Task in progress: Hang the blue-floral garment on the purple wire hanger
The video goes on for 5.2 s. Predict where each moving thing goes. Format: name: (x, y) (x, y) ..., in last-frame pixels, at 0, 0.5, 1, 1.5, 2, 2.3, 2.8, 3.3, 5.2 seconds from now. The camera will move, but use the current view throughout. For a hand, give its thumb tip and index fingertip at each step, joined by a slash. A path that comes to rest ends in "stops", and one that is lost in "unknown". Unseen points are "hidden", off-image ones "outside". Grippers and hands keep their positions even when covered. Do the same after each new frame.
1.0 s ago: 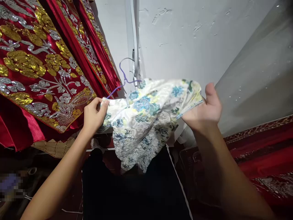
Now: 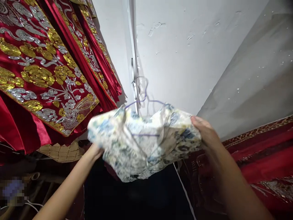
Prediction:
blue-floral garment: (144, 144) (141, 135) (134, 133) (135, 134) (139, 132) (138, 134) (140, 134) (139, 133) (128, 153)
purple wire hanger: (144, 109) (134, 110) (137, 108) stops
left hand: (112, 123)/(116, 127) (131, 132)/(130, 136) (126, 141)/(130, 140) (136, 156)/(136, 152) (139, 156)/(139, 158) (145, 157)/(143, 161) (143, 120)/(142, 121) (102, 134)/(105, 138) (106, 157)/(107, 155)
right hand: (188, 117)/(183, 119) (179, 113)/(175, 118) (147, 147)/(143, 154) (137, 153)/(137, 162) (142, 141)/(140, 147) (145, 115)/(141, 119) (145, 123)/(141, 130) (141, 152)/(139, 158) (144, 128)/(142, 125)

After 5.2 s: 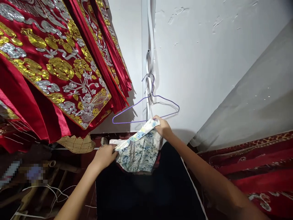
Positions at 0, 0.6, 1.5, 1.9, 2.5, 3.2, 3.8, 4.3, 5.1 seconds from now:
blue-floral garment: (139, 149) (150, 140) (160, 139) (165, 137) (166, 131) (132, 174) (147, 124) (151, 121) (152, 124)
purple wire hanger: (147, 107) (147, 107) (158, 102) (152, 101) (161, 86) (120, 149) (137, 85) (148, 88) (148, 97)
left hand: (117, 151)/(117, 149) (123, 129)/(124, 132) (128, 111)/(130, 109) (130, 107)/(132, 104) (130, 107)/(130, 95) (132, 152)/(131, 160) (138, 131)/(141, 120) (145, 130)/(144, 131) (152, 148)/(154, 148)
right hand: (155, 124)/(153, 122) (173, 126)/(178, 129) (205, 123)/(205, 110) unknown

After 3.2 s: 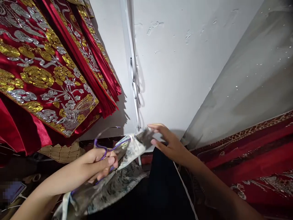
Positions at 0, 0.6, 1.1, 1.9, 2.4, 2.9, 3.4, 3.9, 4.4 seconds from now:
blue-floral garment: (114, 180) (132, 128) (138, 125) (141, 127) (138, 126) (139, 125) (139, 126) (137, 125) (129, 130)
purple wire hanger: (104, 156) (121, 92) (133, 93) (134, 102) stops
left hand: (115, 158)/(116, 166) (124, 136)/(126, 125) (132, 134)/(132, 136) (139, 152)/(142, 152) (140, 152)/(144, 148) (140, 153)/(147, 148) (140, 155)/(145, 150) (141, 153)/(142, 154) (134, 145)/(133, 143)
right hand: (153, 143)/(148, 131) (169, 92)/(166, 99) (179, 95)/(174, 102) (145, 158)/(146, 154) (139, 153)/(139, 152) (142, 153)/(139, 156) (141, 154)/(141, 158) (140, 147)/(140, 153) (136, 112)/(134, 117)

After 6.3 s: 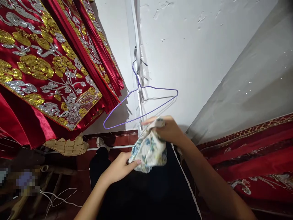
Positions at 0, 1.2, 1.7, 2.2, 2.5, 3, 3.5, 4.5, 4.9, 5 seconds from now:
blue-floral garment: (149, 150) (145, 130) (157, 121) (147, 123) (152, 114) (134, 166) (135, 130) (135, 121) (134, 123) (136, 121)
purple wire hanger: (140, 103) (146, 93) (137, 87) (138, 89) (125, 85) (125, 128) (153, 92) (143, 84) stops
left hand: (139, 158)/(139, 164) (117, 108)/(119, 106) (112, 106)/(114, 102) (111, 111)/(112, 108) (116, 101)/(116, 100) (135, 115)/(146, 120) (109, 119)/(123, 122) (126, 145)/(125, 141) (121, 146)/(111, 144) (133, 148)/(127, 142)
right hand: (152, 129)/(144, 127) (177, 107)/(193, 86) (192, 94)/(190, 95) (200, 95)/(176, 96) (228, 72)/(172, 83) (147, 139)/(146, 113) (164, 116)/(173, 91) (146, 135)/(146, 141) (143, 142)/(145, 152) (142, 143)/(145, 154)

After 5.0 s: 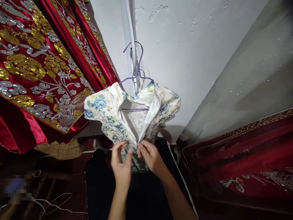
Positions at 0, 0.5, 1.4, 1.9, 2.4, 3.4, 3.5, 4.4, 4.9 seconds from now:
blue-floral garment: (133, 122) (140, 116) (139, 119) (141, 119) (147, 117) (137, 160) (138, 165) (150, 175) (133, 146)
left hand: (129, 150)/(124, 144) (142, 148)/(141, 148) (146, 139)/(144, 139) (142, 93)/(142, 97) (103, 119)/(104, 114) (131, 146)/(134, 152) (139, 144)/(143, 149) (142, 175)/(138, 178) (117, 151)/(111, 160)
right hand: (138, 145)/(142, 156) (141, 151)/(142, 159) (141, 99)/(137, 105) (142, 103)/(141, 110) (140, 145)/(139, 151) (143, 143)/(141, 147) (144, 139)/(138, 145) (151, 167)/(155, 172) (145, 106)/(143, 109)

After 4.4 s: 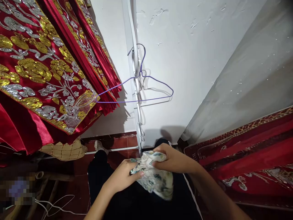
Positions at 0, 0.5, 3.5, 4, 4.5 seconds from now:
blue-floral garment: (153, 174) (136, 145) (156, 134) (154, 135) (152, 149)
purple wire hanger: (137, 89) (137, 89) (157, 90) (154, 87) (158, 95)
left hand: (145, 173)/(141, 177) (120, 150)/(114, 159) unknown
right hand: (154, 166)/(158, 171) (147, 106)/(145, 109) (197, 108)/(192, 109) (196, 106)/(188, 105) (197, 142)/(190, 134)

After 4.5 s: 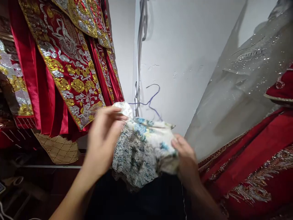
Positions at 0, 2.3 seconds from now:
blue-floral garment: (140, 147) (134, 144)
purple wire hanger: (146, 110) (135, 115)
right hand: (168, 142)/(165, 138) (156, 157)/(154, 158)

